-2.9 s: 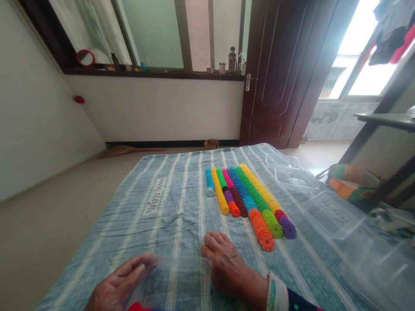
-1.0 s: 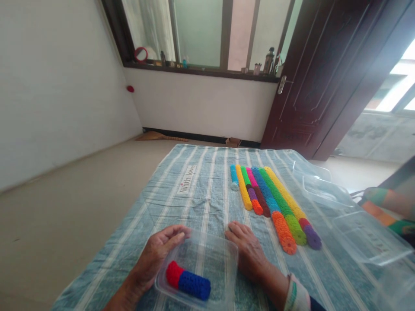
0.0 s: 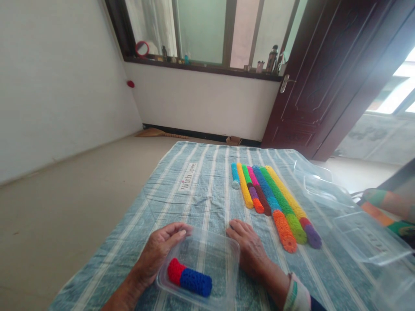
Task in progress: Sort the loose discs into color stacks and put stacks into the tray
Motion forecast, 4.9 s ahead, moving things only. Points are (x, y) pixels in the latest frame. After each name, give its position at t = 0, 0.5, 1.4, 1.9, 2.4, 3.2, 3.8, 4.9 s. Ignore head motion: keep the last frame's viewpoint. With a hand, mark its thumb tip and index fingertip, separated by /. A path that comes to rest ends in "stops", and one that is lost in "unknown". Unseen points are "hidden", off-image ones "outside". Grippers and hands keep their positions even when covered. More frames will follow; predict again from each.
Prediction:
left hand: (188, 230)/(191, 230) (187, 232)/(191, 230) (189, 231)/(191, 229) (192, 252)/(193, 237) (172, 307)/(202, 270) (181, 276)/(189, 282) (185, 276)/(188, 284) (189, 280)/(202, 275)
right hand: (232, 240)/(224, 236) (232, 241)/(225, 236) (233, 239)/(226, 237) (233, 238)/(226, 238) (234, 234)/(227, 232) (213, 281)/(208, 282) (209, 281)/(199, 287) (203, 272)/(189, 253)

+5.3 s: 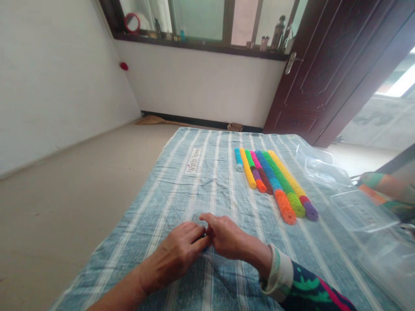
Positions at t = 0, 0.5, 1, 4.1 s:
left hand: (204, 245)/(211, 245) (205, 246)/(212, 246) (207, 245)/(212, 246) (207, 217)/(210, 220)
right hand: (211, 239)/(198, 223) (214, 240)/(198, 224) (212, 240)/(202, 237) (239, 170)/(237, 162)

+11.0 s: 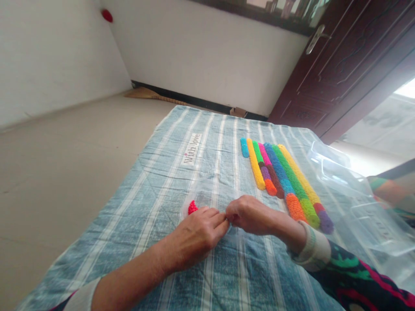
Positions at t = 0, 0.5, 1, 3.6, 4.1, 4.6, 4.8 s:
small light blue disc stack: (245, 151) (245, 151) (245, 151) (241, 150) (245, 209) (237, 221) (236, 222)
right hand: (235, 220)/(235, 228) (234, 223)/(222, 215) (232, 223)/(214, 202) (241, 154)/(239, 150) (246, 211)/(240, 209) (241, 218)/(222, 213) (241, 217)/(218, 212)

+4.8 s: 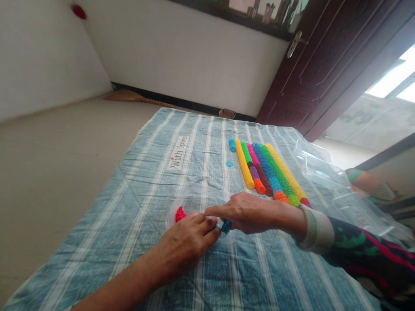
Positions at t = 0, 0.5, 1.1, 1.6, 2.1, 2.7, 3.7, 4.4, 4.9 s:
red and dark blue disc stack: (185, 220) (186, 220) (187, 219) (187, 219) (187, 219) (187, 219) hidden (195, 228) (196, 228)
small light blue disc stack: (226, 226) (225, 228) (225, 230) (225, 231) (225, 234) (226, 234) (224, 235) stops
right hand: (232, 220)/(208, 217) (228, 221)/(213, 221) (231, 225)/(212, 224) (231, 227)/(214, 226) (231, 230)/(215, 229) (229, 226)/(214, 226) (228, 238)/(213, 228) (228, 239)/(213, 231) (229, 238)/(212, 232)

